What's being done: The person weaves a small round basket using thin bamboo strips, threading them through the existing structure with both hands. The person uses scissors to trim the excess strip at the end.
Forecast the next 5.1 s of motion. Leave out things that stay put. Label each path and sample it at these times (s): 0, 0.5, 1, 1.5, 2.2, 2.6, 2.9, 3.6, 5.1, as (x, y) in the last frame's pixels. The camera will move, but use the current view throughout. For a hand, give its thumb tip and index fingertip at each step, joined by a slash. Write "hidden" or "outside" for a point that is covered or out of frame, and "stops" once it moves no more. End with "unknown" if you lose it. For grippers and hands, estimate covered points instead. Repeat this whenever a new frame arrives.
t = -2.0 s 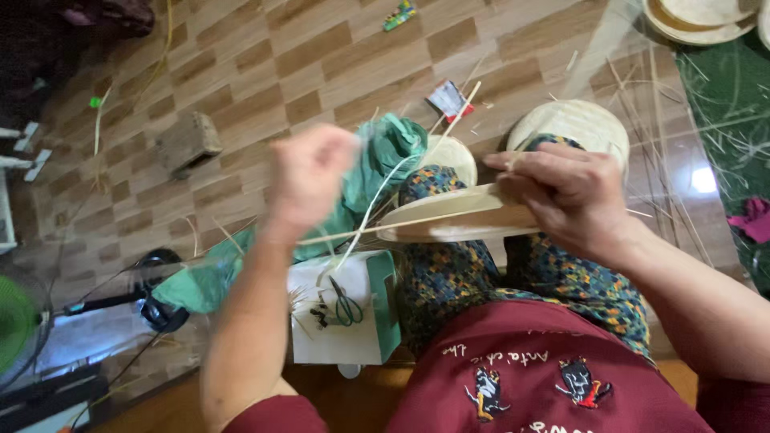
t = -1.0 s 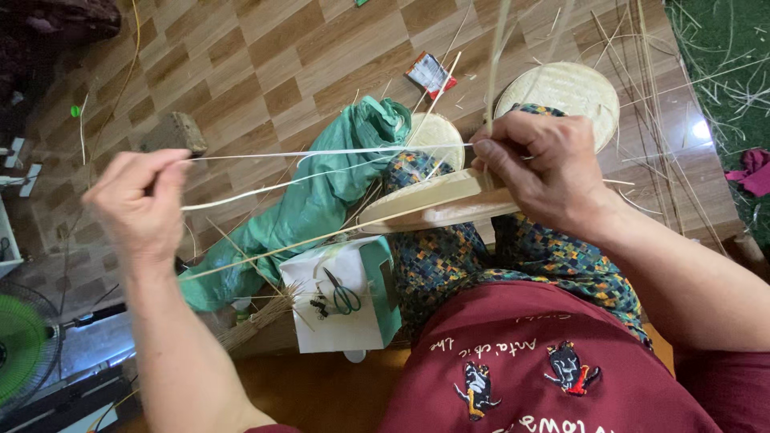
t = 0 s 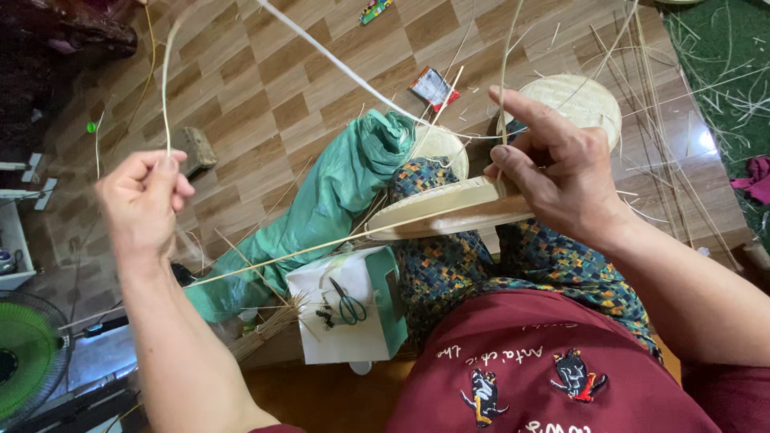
round woven bamboo basket: (463, 207) (460, 205) (478, 202) (472, 174) (475, 167) (443, 203) (448, 224) (439, 226) (435, 180)
thin white binding strip: (319, 51) (413, 19) (418, 169) (322, 213) (307, 220) (376, 174) (242, 192) (221, 187) (419, 75)
long bamboo rim strip: (277, 259) (280, 261) (322, 243) (264, 182) (254, 165) (247, 253) (251, 290) (234, 285) (205, 218)
left hand: (171, 155)/(179, 155) (319, 160)/(325, 157) (347, 194)/(353, 181) (136, 356)/(140, 349) (93, 357)/(105, 361) (272, 340)/(292, 336) (350, 299)/(334, 285) (337, 265)/(322, 257) (424, 190)/(428, 179)
right hand: (496, 152)/(493, 88) (489, 158)/(479, 115) (487, 152)/(494, 151) (494, 77)/(500, 81) (512, 52)/(516, 65) (493, 185)/(503, 109) (504, 239)/(507, 203) (499, 237)/(504, 206) (488, 178)/(511, 139)

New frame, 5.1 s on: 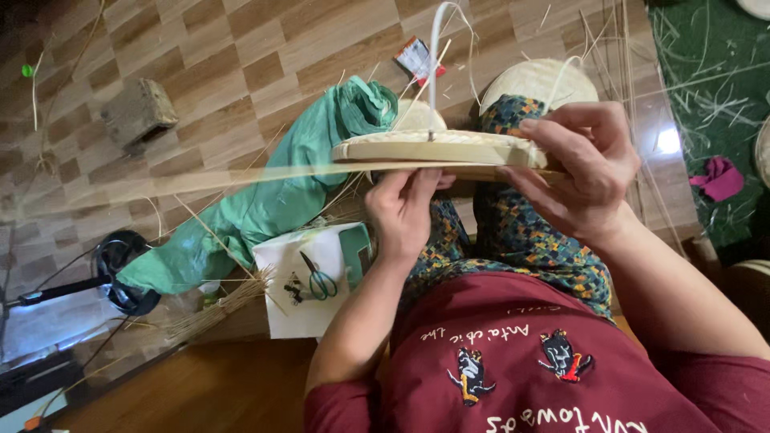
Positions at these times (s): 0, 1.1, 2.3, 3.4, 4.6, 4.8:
round woven bamboo basket: (448, 154) (455, 128) (460, 132) (463, 181) (487, 169) (483, 151)
thin white binding strip: (436, 48) (412, 202) (415, 245) (422, 278) (405, 272) (428, 262)
long bamboo rim strip: (217, 179) (249, 25) (229, 34) (229, 230) (286, 230) (275, 167)
left hand: (431, 164)/(435, 154) (373, 272)/(390, 237) (380, 235)/(381, 231) (341, 279)/(351, 266) (355, 265)/(362, 242) (377, 238)/(384, 222)
right hand: (498, 155)/(525, 118) (484, 89)/(492, 74) (486, 107)/(484, 79) (458, 219)/(451, 193) (469, 248)/(467, 224) (483, 221)/(483, 197)

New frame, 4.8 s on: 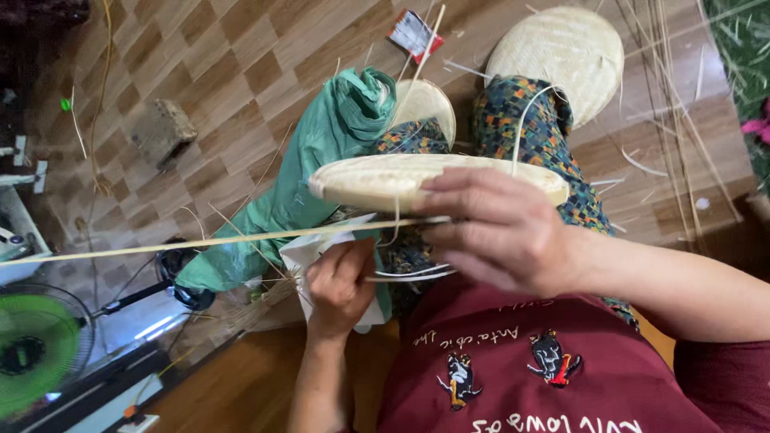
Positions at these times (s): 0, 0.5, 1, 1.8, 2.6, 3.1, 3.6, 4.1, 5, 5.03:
round woven bamboo basket: (433, 183) (423, 174) (423, 174) (424, 169) (412, 160) (414, 153) (409, 151) (423, 148) (432, 220) (433, 220)
thin white binding strip: (415, 275) (499, 280) (554, 351) (543, 409) (543, 429) (532, 353) (478, 315) (429, 319) (335, 409) (339, 409)
long bamboo rim strip: (223, 241) (188, 216) (182, 216) (197, 206) (188, 167) (189, 137) (189, 128) (189, 110) (232, 345) (233, 342)
left hand: (364, 256)/(366, 242) (429, 224)/(428, 214) (386, 241)/(392, 224) (431, 250)/(418, 249) (392, 242)/(380, 243) (385, 223)/(373, 219) (329, 212)/(321, 214) (136, 376)/(123, 363) (378, 346)/(341, 348) (378, 341)/(342, 344)
right hand: (440, 253)/(436, 232) (433, 228)/(434, 208) (434, 254)/(441, 235) (437, 250)/(439, 232) (446, 233)/(449, 213) (448, 217)/(456, 201) (450, 207)/(455, 195) (453, 164)/(445, 113) (445, 277)/(452, 270) (446, 280)/(452, 271)

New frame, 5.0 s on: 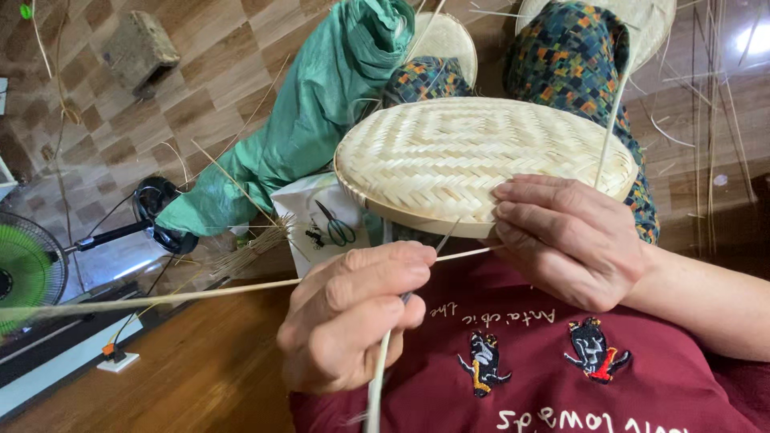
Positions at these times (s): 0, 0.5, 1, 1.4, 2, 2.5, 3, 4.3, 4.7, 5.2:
round woven bamboo basket: (484, 162) (485, 164) (486, 170) (489, 138) (471, 99) (475, 81) (491, 83) (493, 96) (493, 137) (501, 155)
thin white binding strip: (378, 379) (421, 385) (421, 389) (437, 222) (469, 88) (442, 96) (433, 120) (520, 295) (741, 414) (643, 357)
long bamboo rim strip: (235, 291) (238, 305) (237, 271) (249, 255) (157, 93) outside outside (193, 59) (209, 230) (241, 244)
small metal awl: (438, 249) (457, 254) (460, 238) hidden hidden hidden hidden hidden hidden (459, 209)
left hand: (425, 300)/(382, 302) (445, 322)/(409, 326) (447, 294)/(427, 278) (419, 207)/(421, 191) (465, 101)/(472, 113) (434, 165)/(440, 142) (378, 253)/(384, 254) (450, 251)/(449, 195) (462, 349)/(455, 361) (437, 230)/(430, 220)
right hand: (490, 235)/(503, 224) (496, 255)/(500, 228) (489, 266)/(488, 236) (464, 194)/(474, 178) (496, 89)/(488, 63) (496, 20)/outside (490, 16)/outside (487, 67)/(486, 28) (486, 156)/(497, 136) (482, 199)/(498, 185)

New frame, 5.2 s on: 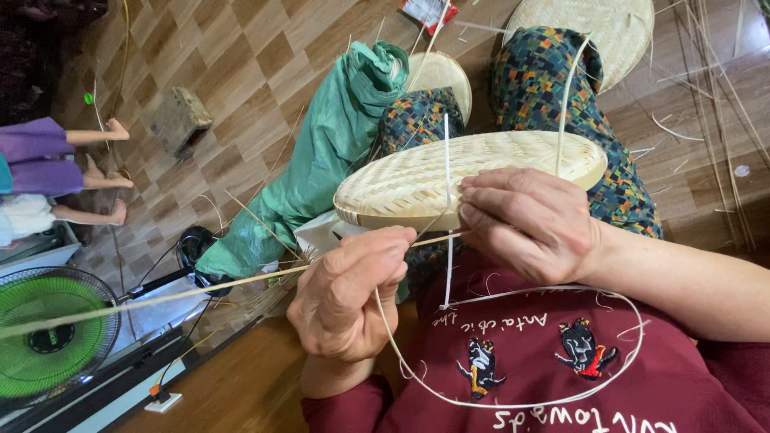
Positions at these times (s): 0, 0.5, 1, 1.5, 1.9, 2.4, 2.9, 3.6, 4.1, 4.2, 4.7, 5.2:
round woven bamboo basket: (469, 178) (469, 179) (463, 161) (462, 136) (476, 59) (456, 88) (465, 132) (474, 145) (490, 189) (495, 185) (513, 177) (528, 176)
thin white binding strip: (614, 373) (581, 356) (609, 251) (593, 369) (461, 141) (522, 326) (649, 121) (602, 161) (590, 158) (591, 151) (594, 146) (575, 165)
long bamboo rim strip: (229, 284) (232, 227) (225, 264) (213, 143) (187, 100) (158, 53) (174, 217) (217, 213) (223, 232) (225, 232) (275, 250) (304, 213)
small metal awl: (421, 235) hidden hidden hidden hidden hidden (400, 105) hidden hidden hidden hidden hidden
left hand: (404, 256)/(392, 247) (400, 216)/(399, 210) (430, 244)/(415, 230) (451, 133)/(458, 110) (424, 232)/(432, 224) (338, 207)/(352, 209) (340, 125)/(380, 102) (458, 85)/(456, 84) (449, 146)/(465, 128) (449, 154)/(464, 140) (446, 165)/(454, 152) (463, 173)/(468, 167)
right hand: (459, 222)/(469, 208) (462, 232)/(470, 213) (453, 178)/(462, 160) (464, 129)/(466, 94) outside (448, 31)/(453, 3) (463, 136)/(453, 69) (457, 162)/(450, 128) (458, 179)/(458, 152) (460, 175)/(460, 149) (474, 168)/(464, 143) (479, 172)/(468, 148)

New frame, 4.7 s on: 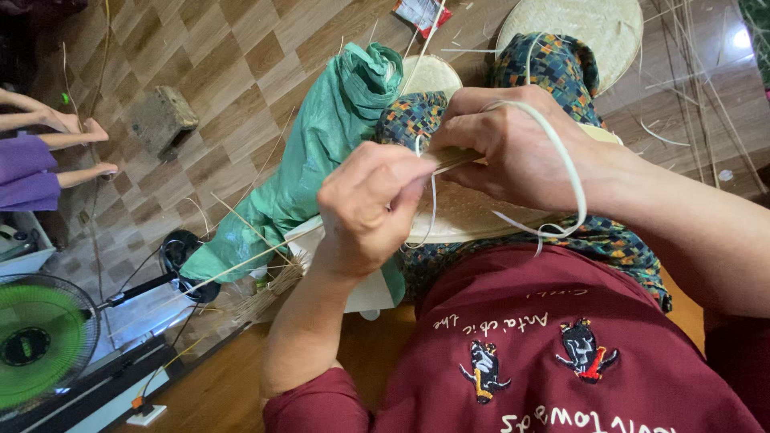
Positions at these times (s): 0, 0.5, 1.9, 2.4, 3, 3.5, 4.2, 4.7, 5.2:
round woven bamboo basket: (487, 186) (502, 185) (447, 197) (442, 192) (440, 189) (433, 189) (444, 191) stops
thin white binding strip: (563, 156) (546, 174) (511, 212) (512, 161) (493, 241) (541, 186) (534, 236) (527, 276) (505, 282)
long bamboo rim strip: (247, 261) (276, 223) (221, 245) (201, 174) (197, 182) (200, 182) (284, 229) (282, 234) (288, 221)
left hand: (421, 174)/(427, 162) (438, 182)/(441, 177) (417, 149)/(417, 147) (320, 195)/(309, 183) (443, 217)/(431, 220) (344, 156)/(333, 139) (391, 158)/(377, 147) (394, 176)/(371, 149) (398, 187)/(391, 188)
right hand: (449, 177)/(439, 152) (455, 181)/(443, 156) (435, 180)/(412, 164) (437, 149)/(423, 133) (445, 137)/(429, 121) (458, 135)/(425, 119) (446, 144)/(437, 129) (441, 138)/(430, 135) (431, 132)/(423, 132)

